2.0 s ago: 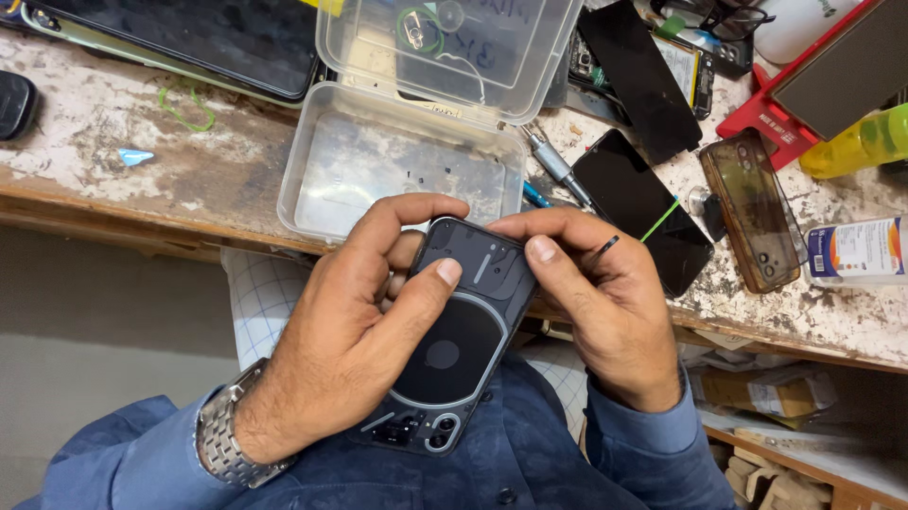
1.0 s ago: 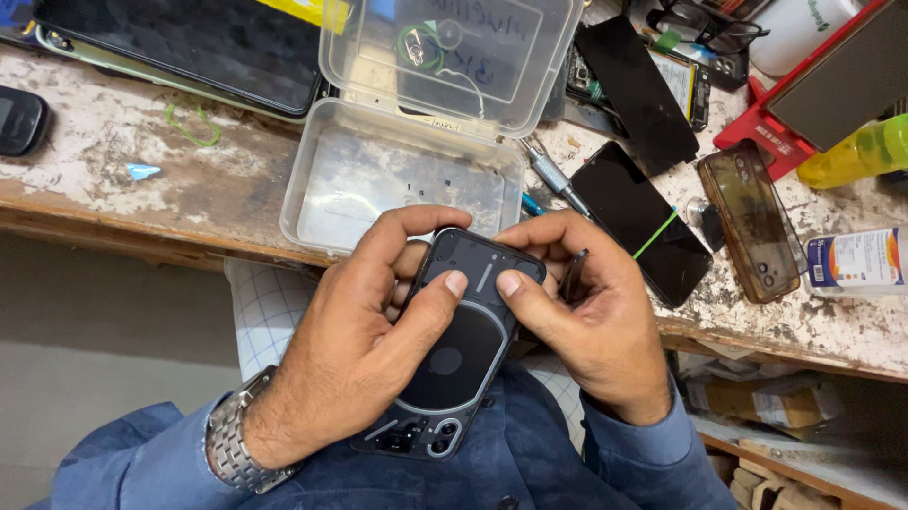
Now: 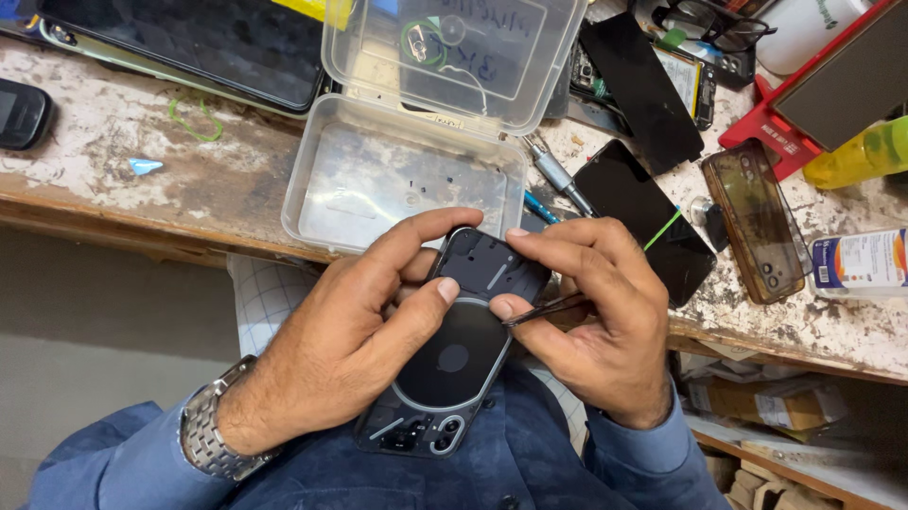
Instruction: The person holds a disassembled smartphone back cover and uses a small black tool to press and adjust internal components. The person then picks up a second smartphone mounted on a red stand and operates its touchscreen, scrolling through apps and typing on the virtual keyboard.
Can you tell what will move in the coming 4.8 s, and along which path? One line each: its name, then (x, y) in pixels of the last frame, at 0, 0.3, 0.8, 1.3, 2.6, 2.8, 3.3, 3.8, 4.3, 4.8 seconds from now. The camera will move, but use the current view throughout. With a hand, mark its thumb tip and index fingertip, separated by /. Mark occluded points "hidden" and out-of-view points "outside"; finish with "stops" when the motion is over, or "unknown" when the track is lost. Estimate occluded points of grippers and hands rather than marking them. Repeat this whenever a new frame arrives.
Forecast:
black tweezers: (550, 307) (553, 306) (556, 379) (555, 419) (538, 341) (530, 338) (558, 312) (581, 297) (644, 253) (620, 266)
left hand: (446, 289)/(475, 210) (453, 305)/(478, 210) (457, 324)/(490, 215) (445, 324)/(486, 214) (444, 317)/(478, 217) (446, 308)/(479, 220) (444, 302)/(472, 224) (465, 294)/(481, 227) (471, 272)/(487, 207) (472, 268)/(485, 203)
right hand: (499, 303)/(518, 238) (502, 304)/(524, 251) (506, 329)/(552, 312) (510, 359)/(535, 341) (502, 294)/(525, 258) (494, 304)/(519, 258) (507, 291)/(542, 234) (514, 282)/(514, 261) (582, 242)/(531, 236) (535, 275)/(523, 229)

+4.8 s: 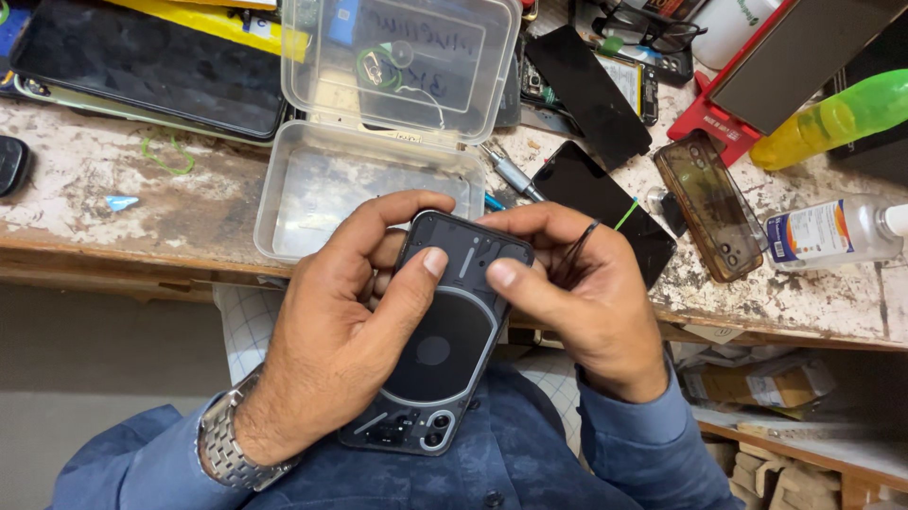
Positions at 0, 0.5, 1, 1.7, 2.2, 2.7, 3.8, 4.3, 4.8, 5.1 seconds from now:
disassembled dark grey smartphone: (438, 334) (438, 334) (439, 335) (434, 330) (434, 328) (431, 329) (370, 308) (270, 285) (358, 302) (369, 306)
black tweezers: (575, 251) (560, 250) (559, 250) (552, 257) (553, 252) (572, 258) (629, 223) (534, 252) (518, 238) (545, 245)
small grey cover plate: (497, 232) (497, 232) (497, 232) (497, 232) (497, 232) (497, 232) (497, 232) (497, 232) (509, 233) (517, 233)
left hand: (435, 262)/(444, 202) (441, 269)/(446, 205) (444, 268)/(449, 209) (438, 258)/(448, 205) (438, 260)/(447, 204) (435, 255)/(445, 200) (350, 243)/(361, 234) (217, 209)/(247, 179) (328, 237)/(351, 204) (354, 246)/(373, 199)
right hand: (498, 266)/(484, 226) (494, 263)/(481, 228) (496, 252)/(481, 236) (478, 271)/(475, 225) (475, 272)/(477, 226) (509, 268)/(497, 232) (534, 229)/(532, 201) (522, 259)/(511, 224) (509, 251)/(509, 211) (528, 252)/(539, 228)

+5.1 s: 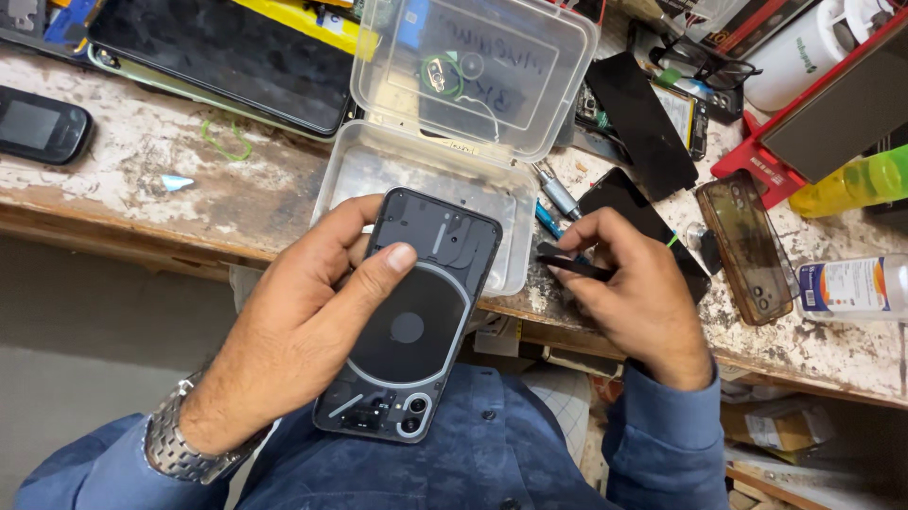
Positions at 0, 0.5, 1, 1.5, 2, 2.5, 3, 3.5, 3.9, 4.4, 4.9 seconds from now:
disassembled dark grey smartphone: (409, 316) (427, 329) (429, 337) (438, 341) (435, 347) (436, 349) (435, 347) (439, 345) (441, 341) (437, 329) (434, 292)
black tweezers: (575, 266) (644, 238) (627, 255) (572, 258) (549, 265) (523, 272) (564, 231) (594, 212) (606, 215) (607, 232) (619, 251)
small grey cover plate: (548, 252) (573, 233) (548, 255) (487, 270) (473, 266) (461, 267) (492, 254) (518, 235) (528, 232) (530, 238) (533, 230)
left hand: (401, 257)/(418, 211) (431, 277)/(441, 219) (440, 277)/(442, 242) (449, 288)/(450, 252) (450, 291)/(450, 256) (453, 294)/(452, 255) (450, 292)/(452, 251) (451, 292)/(456, 244) (446, 284)/(452, 241) (442, 273)/(445, 227) (420, 230)/(429, 191)
right hand: (557, 272)/(570, 249) (581, 243)/(587, 196) (557, 255)/(569, 220) (510, 268)/(510, 249) (495, 268)/(487, 241) (495, 279)/(470, 230) (515, 247)/(497, 216) (540, 240)/(529, 194) (553, 232)/(551, 201) (547, 245)/(561, 221) (549, 249)/(551, 208)

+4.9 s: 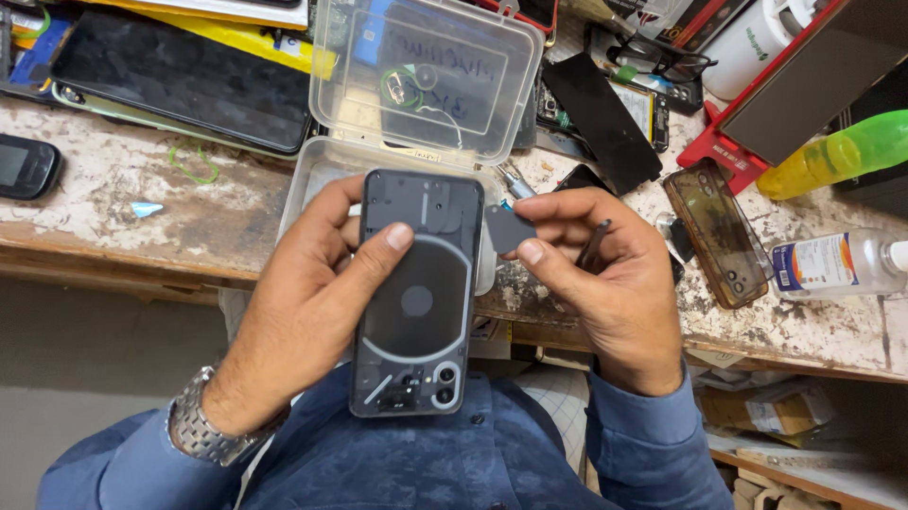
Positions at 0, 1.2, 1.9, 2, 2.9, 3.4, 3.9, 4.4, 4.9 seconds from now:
disassembled dark grey smartphone: (416, 293) (414, 169) (420, 166) (420, 165) (416, 171) (373, 195) (316, 204) (343, 126) (428, 118)
black tweezers: (593, 246) (592, 308) (555, 295) (572, 299) (533, 320) (652, 341) (457, 366) hidden hidden
small grey cover plate: (508, 229) (508, 264) (471, 261) (490, 255) (451, 304) hidden hidden hidden hidden
left hand: (400, 234)/(409, 195) (391, 159)/(368, 81) (400, 153)/(372, 72) (400, 153)/(372, 72) (395, 158)/(367, 80) (290, 164)/(287, 158) (250, 185)/(238, 169) (312, 107)/(267, 12) (408, 103)/(387, 7)
right hand: (527, 247)/(527, 208) (522, 284)/(536, 248) (486, 280)/(496, 246) (504, 277)/(520, 246) (492, 272)/(507, 257) (606, 278)/(618, 283) (444, 367)/(429, 347) (396, 327)/(384, 302) (399, 338)/(393, 313)

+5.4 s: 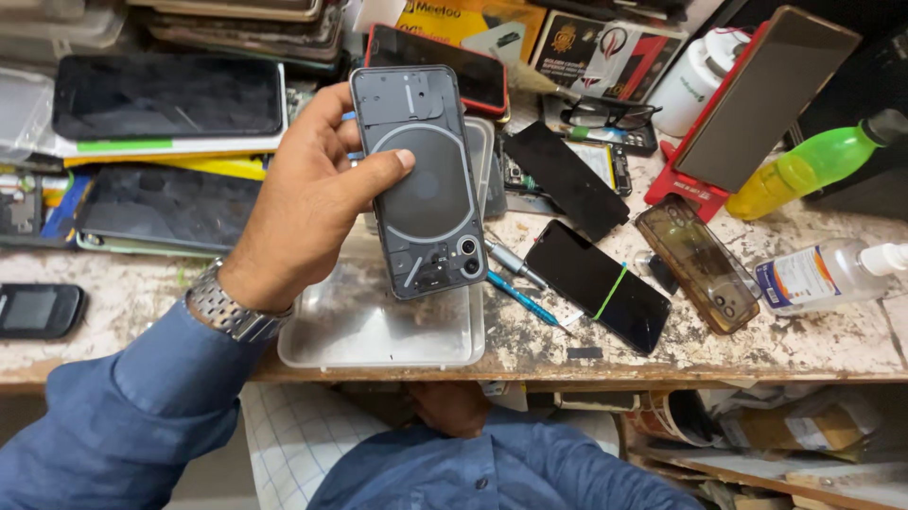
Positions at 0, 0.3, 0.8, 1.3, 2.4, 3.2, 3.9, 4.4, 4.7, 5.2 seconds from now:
disassembled dark grey smartphone: (418, 181) (429, 189) (424, 184) (413, 199) (413, 188) (409, 198) (408, 198) (409, 197) (409, 199) (393, 171)
black tweezers: hidden hidden hidden hidden (655, 307) (511, 355) (518, 340) (482, 353) (511, 338) (561, 334)
small grey cover plate: hidden hidden hidden hidden (563, 304) (448, 289) (445, 282) (432, 280) (429, 280) (414, 244)
left hand: (401, 161)/(395, 88) (413, 164)/(412, 96) (408, 166)/(405, 98) (394, 139)/(403, 117) (404, 160)/(406, 100) (394, 175)/(389, 112) (393, 177)/(388, 113) (395, 178)/(391, 112) (392, 177)/(388, 116) (363, 146)/(361, 103)
right hand: (413, 400)/(403, 365) (397, 399)/(393, 362) (400, 390)/(398, 359) (477, 398)/(472, 370) (567, 304)/(582, 293) (468, 295)/(460, 271) (462, 302)/(466, 274) (449, 300)/(443, 277) (463, 299)/(472, 270) (536, 316)/(535, 299)

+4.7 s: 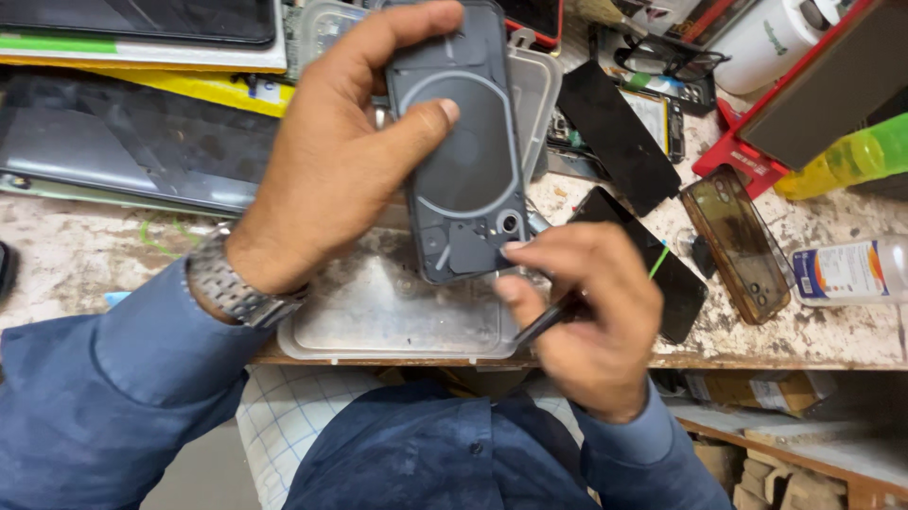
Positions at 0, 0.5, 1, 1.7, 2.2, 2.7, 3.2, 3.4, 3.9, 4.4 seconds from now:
disassembled dark grey smartphone: (461, 142) (448, 100) (469, 96) (441, 109) (441, 110) (437, 101) stops
black tweezers: (546, 320) (593, 315) (576, 302) (553, 284) stops
small grey cover plate: (472, 249) (460, 201) (465, 216) (441, 209) (442, 206) (437, 202) (433, 201) (432, 203) stops
left hand: (445, 108)/(451, 18) (414, 57)/outside (455, 61)/outside (433, 75)/outside (430, 70)/outside (428, 65)/outside (423, 70)/outside (418, 65)/outside (419, 70)/outside (421, 74)/outside
right hand: (505, 274)/(525, 243) (577, 298)/(579, 279) (780, 260)/(821, 234) (833, 128)/(868, 108) (819, 129)/(854, 107) (834, 131)/(861, 102) (900, 101)/(859, 95) (906, 109)/(861, 101) (832, 118)/(879, 99) (835, 110)/outside

